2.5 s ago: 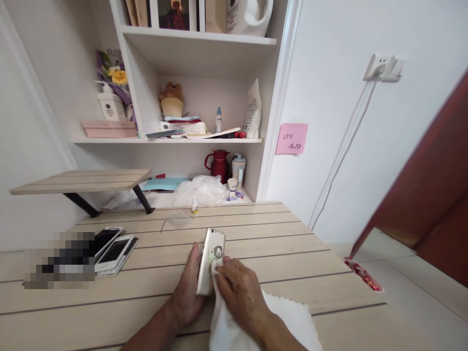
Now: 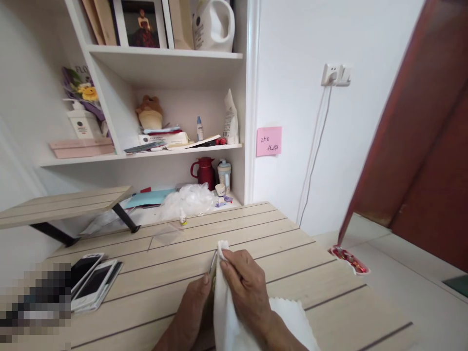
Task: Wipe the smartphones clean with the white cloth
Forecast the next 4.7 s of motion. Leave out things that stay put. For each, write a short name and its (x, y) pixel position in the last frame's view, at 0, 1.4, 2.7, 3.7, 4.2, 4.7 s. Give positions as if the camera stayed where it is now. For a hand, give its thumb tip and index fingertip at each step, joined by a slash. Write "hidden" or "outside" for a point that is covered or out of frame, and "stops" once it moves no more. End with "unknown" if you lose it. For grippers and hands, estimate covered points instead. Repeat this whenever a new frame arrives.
white smartphone with ring holder: hidden (213, 275) (205, 285) (205, 279) (209, 291) hidden
right hand: (230, 263)/(221, 253) (229, 270)/(217, 255) (226, 274)/(212, 266) (226, 268)/(221, 270) (234, 259)/(229, 257) (222, 275)/(211, 264)

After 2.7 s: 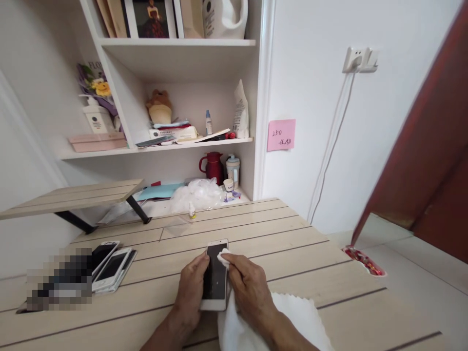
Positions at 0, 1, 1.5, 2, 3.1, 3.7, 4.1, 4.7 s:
left hand: (212, 257)/(216, 254) (209, 255)/(226, 257) (211, 280)/(220, 268) unknown
right hand: (235, 267)/(221, 258) (235, 261)/(231, 263) (244, 253)/(239, 251) (232, 268)/(221, 256) (218, 286)/(207, 272) (211, 300)/(199, 286) (211, 301)/(198, 285) (209, 301)/(195, 286)

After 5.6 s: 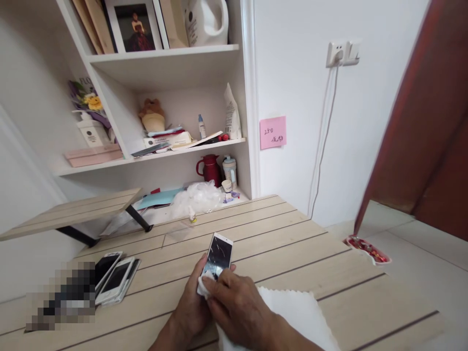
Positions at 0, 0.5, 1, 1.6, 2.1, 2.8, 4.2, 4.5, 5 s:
white smartphone with ring holder: (216, 263) (213, 264) (207, 264) (202, 262) (204, 263) (211, 265) (216, 271) (217, 271) (220, 266)
white cloth: (276, 320) (268, 324) (262, 321) (261, 315) (256, 299) (268, 292) stops
left hand: (212, 258)/(227, 266) (208, 256)/(226, 257) (199, 253)/(220, 255) (194, 252)/(211, 250) (200, 253)/(211, 253) (204, 254)/(212, 248) (213, 265)/(216, 261) (217, 267)/(218, 262) (219, 260)/(229, 255)
right hand: (215, 299)/(204, 279) (225, 282)/(213, 268) (216, 295)/(203, 280) (219, 286)/(209, 275) (218, 269)/(206, 257) (226, 256)/(216, 244) (230, 249)/(222, 233) (232, 247)/(223, 234) (235, 245)/(222, 237)

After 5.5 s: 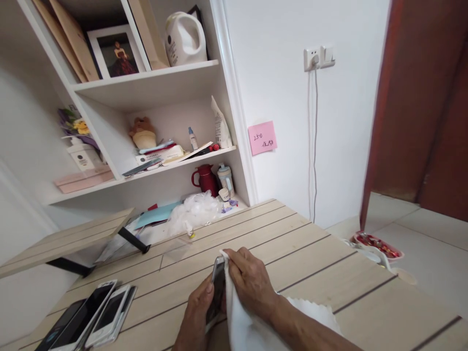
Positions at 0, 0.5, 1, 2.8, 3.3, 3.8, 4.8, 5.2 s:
white smartphone with ring holder: (216, 291) (217, 294) (216, 291) (216, 294) (215, 298) (215, 311) (211, 311) (213, 308)
white cloth: (271, 324) (270, 327) (270, 325) (268, 326) (269, 326) (272, 327) (272, 334) (272, 335)
left hand: (214, 283)/(228, 276) (218, 291)/(223, 282) (209, 293)/(215, 281) (212, 312)/(211, 293) (214, 314)/(216, 291) (219, 324)/(218, 294) (210, 290)/(225, 308) (213, 293)/(225, 316)
right hand: (234, 262)/(222, 256) (235, 261)/(224, 257) (234, 261)/(225, 259) (232, 265)/(229, 273) (232, 263)/(224, 265) (231, 277)/(217, 261) (224, 289)/(213, 281) (220, 303)/(205, 296)

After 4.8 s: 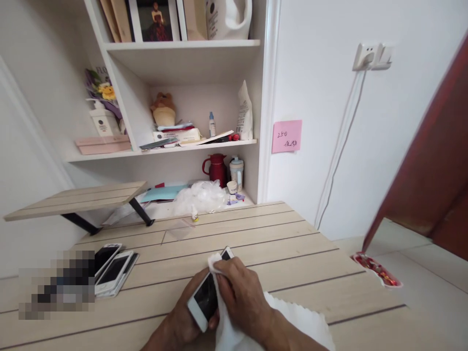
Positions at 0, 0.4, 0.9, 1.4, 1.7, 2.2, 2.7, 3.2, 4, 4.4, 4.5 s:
left hand: (211, 271)/(224, 290) (213, 273)/(223, 297) (214, 270)/(225, 295) (214, 269)/(225, 294) (210, 266)/(225, 295) (210, 264)/(228, 278) (211, 266)/(224, 277) (211, 265)/(225, 276) (212, 268)/(224, 276) (214, 266)/(225, 296) (214, 266)/(226, 289)
right hand: (226, 273)/(216, 263) (220, 284)/(207, 275) (217, 287)/(204, 278) (224, 276)/(211, 265) (225, 274)/(212, 262) (232, 263)/(221, 251) (228, 267)/(216, 257) (230, 265)/(220, 254) (227, 267)/(216, 258) (232, 262)/(221, 251) (228, 266)/(218, 257)

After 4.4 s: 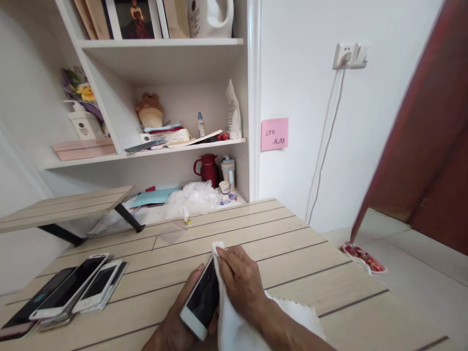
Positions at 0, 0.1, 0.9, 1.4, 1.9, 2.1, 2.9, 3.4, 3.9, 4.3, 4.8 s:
white smartphone with ring holder: (204, 294) (204, 295) (209, 285) (203, 294) (206, 290) (217, 283) (208, 274) (207, 270) (200, 265) (198, 265) (209, 271)
white cloth: (263, 321) (264, 324) (260, 329) (253, 333) (244, 335) (244, 335) (254, 329) (251, 326) (252, 322) (249, 323) (241, 309)
left hand: (205, 271)/(216, 302) (205, 271)/(218, 294) (208, 278)/(213, 295) (202, 272)/(212, 290) (204, 274)/(211, 290) (202, 272)/(216, 298) (203, 269)/(213, 279) (199, 267)/(209, 266) (193, 262)/(209, 260) (192, 261)/(209, 261) (202, 272)/(216, 267)
right hand: (223, 265)/(212, 256) (219, 270)/(209, 261) (201, 303)/(189, 303) (205, 292)/(193, 290) (190, 320)/(179, 317) (198, 309)/(186, 299) (208, 304)/(192, 296) (216, 286)/(203, 274) (212, 292)/(197, 284) (209, 297)/(194, 290) (230, 262)/(219, 250)

